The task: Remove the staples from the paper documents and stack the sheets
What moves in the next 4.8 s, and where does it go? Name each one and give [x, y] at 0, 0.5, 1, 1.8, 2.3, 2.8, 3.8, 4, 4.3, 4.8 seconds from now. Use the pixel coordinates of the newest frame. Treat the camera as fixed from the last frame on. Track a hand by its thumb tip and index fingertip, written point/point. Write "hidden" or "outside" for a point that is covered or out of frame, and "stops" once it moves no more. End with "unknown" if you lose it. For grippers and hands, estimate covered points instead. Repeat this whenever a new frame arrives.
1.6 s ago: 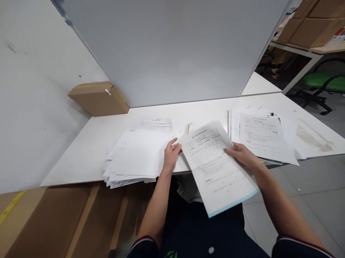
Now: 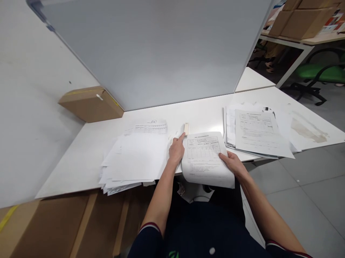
printed form set with blue back sheet: [206, 159] [225, 147] [255, 132] [257, 132] stops
mostly blank sheet with printed header: [142, 151] [142, 151] [142, 151] [145, 152] [175, 158] [194, 165] [200, 174] [203, 168] [209, 168] [230, 195]
sheet printed with a large table: hidden hidden hidden hidden hidden hidden [178, 187] [169, 163] [127, 151] [201, 167]
left hand: [181, 142]/[184, 133] [181, 149]/[181, 139] [131, 174]/[130, 167] [157, 172]/[159, 170] [190, 180]/[192, 182] [172, 174]/[172, 182] [184, 169]/[184, 166] [169, 164]/[169, 165] [127, 165]/[122, 158] [181, 159]/[181, 154]
right hand: [219, 153]/[216, 153] [243, 141]/[241, 141] [271, 122]/[276, 122] [199, 165]/[196, 162] [195, 159]/[189, 164] [211, 165]/[213, 170] [220, 168]/[220, 175] [222, 167]/[223, 174] [227, 167]/[226, 169] [226, 166]/[220, 169]

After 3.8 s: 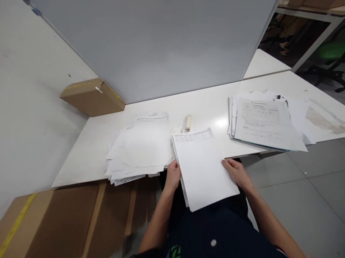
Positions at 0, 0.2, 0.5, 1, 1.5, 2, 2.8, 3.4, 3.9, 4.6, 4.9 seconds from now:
mostly blank sheet with printed header: [203, 167] [207, 161] [213, 161] [236, 188] hidden hidden hidden hidden hidden hidden hidden
sheet printed with a large table: [180, 179] [171, 157] [125, 146] [204, 161] [206, 168] [203, 156] [198, 129] [194, 128] [197, 144] [206, 144] [208, 166]
left hand: [187, 162]/[187, 159] [171, 157]/[171, 158] [126, 159]/[122, 152] [183, 152]/[183, 148] [184, 165]/[180, 177] [178, 157]/[179, 146] [173, 139]/[172, 130] [169, 138]/[168, 131] [180, 147]/[176, 139] [166, 134]/[166, 137] [181, 137]/[178, 130]
right hand: [223, 161]/[224, 168] [226, 160]/[226, 167] [231, 160]/[230, 162] [230, 159]/[224, 162] [223, 163]/[222, 164] [231, 156]/[229, 157] [219, 137]/[216, 131] [218, 142]/[215, 145] [244, 138]/[236, 145] [230, 156]/[228, 162] [220, 169]/[215, 171]

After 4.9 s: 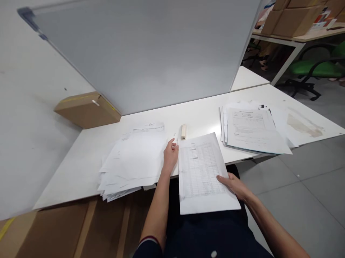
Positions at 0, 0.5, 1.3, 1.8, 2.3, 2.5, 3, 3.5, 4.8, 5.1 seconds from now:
sheet printed with a large table: [205, 173] [206, 167] [247, 132] [241, 130] stops
white paper set with header and folded corner: [139, 156] [139, 156] [139, 156] [139, 156] [139, 156] [142, 155] [149, 163] [159, 168] [169, 177] [170, 177]
left hand: [177, 146]/[174, 139] [178, 144]/[181, 134] [178, 150]/[176, 140] [169, 175]/[162, 164] [162, 177]/[162, 167] [162, 176]/[164, 169] [171, 177]/[174, 174] [170, 195]/[170, 208] [163, 190]/[159, 184] [164, 191]/[159, 184]
right hand: [217, 176]/[211, 178] [217, 173]/[212, 173] [256, 145]/[256, 145] [263, 131]/[269, 125] [206, 163]/[204, 158] [205, 163]/[203, 158] [197, 162]/[193, 166] [187, 164]/[193, 166] [196, 173]/[201, 174] [197, 174]/[201, 175]

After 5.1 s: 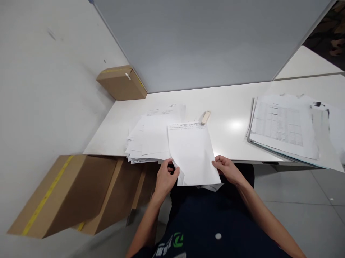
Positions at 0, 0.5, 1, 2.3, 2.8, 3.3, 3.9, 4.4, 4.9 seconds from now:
white paper set with header and folded corner: [192, 155] [196, 161] [210, 130] [210, 131] [215, 141] [221, 140] [222, 164] [222, 159] [222, 158]
left hand: [177, 167]/[173, 161] [177, 165]/[175, 169] [178, 153]/[176, 150] [174, 125]/[153, 106] [184, 142]/[184, 133] [180, 131]/[180, 130] [194, 130]/[194, 125] [197, 127]/[202, 120] [195, 130]/[202, 122]
right hand: [212, 161]/[216, 164] [212, 164]/[213, 168] [228, 142]/[223, 140] [225, 141]/[221, 140] [267, 133]/[253, 136] unknown

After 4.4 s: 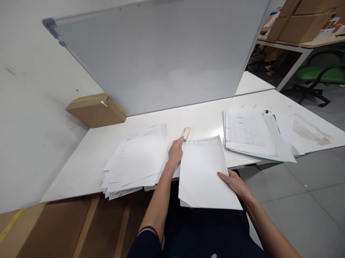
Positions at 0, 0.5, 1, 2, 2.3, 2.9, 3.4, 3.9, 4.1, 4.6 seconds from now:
white paper set with header and folded corner: [206, 173] [206, 170] [245, 140] [245, 136] stops
white paper set with small text at top: hidden hidden [145, 156] [145, 156] [147, 157] [168, 169] [182, 175] [192, 181] [202, 175] [208, 179]
left hand: [180, 145]/[183, 137] [178, 147]/[184, 138] [179, 147]/[179, 138] [167, 167]/[167, 161] [163, 165]/[165, 166] [190, 187]/[192, 190] [150, 175]/[144, 167] [170, 179]/[164, 172] [175, 179]/[177, 186] [184, 175]/[188, 182]
right hand: [217, 173]/[215, 174] [218, 172]/[216, 173] [257, 148]/[258, 149] [196, 163]/[194, 164] [197, 163]/[195, 164] [184, 160]/[186, 160] [199, 166]/[195, 164] [214, 175]/[211, 174] [221, 172]/[218, 170] [222, 175]/[219, 173]

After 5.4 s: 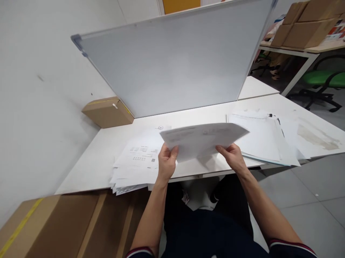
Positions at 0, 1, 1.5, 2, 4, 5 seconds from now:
white paper set with small text at top: [201, 141] [200, 153] [200, 157] [215, 162] hidden [252, 137]
left hand: [177, 147]/[176, 138] [176, 156]/[165, 146] [182, 163]/[183, 160] [174, 147]/[172, 143] [186, 156]/[187, 147] [154, 169]/[153, 160]

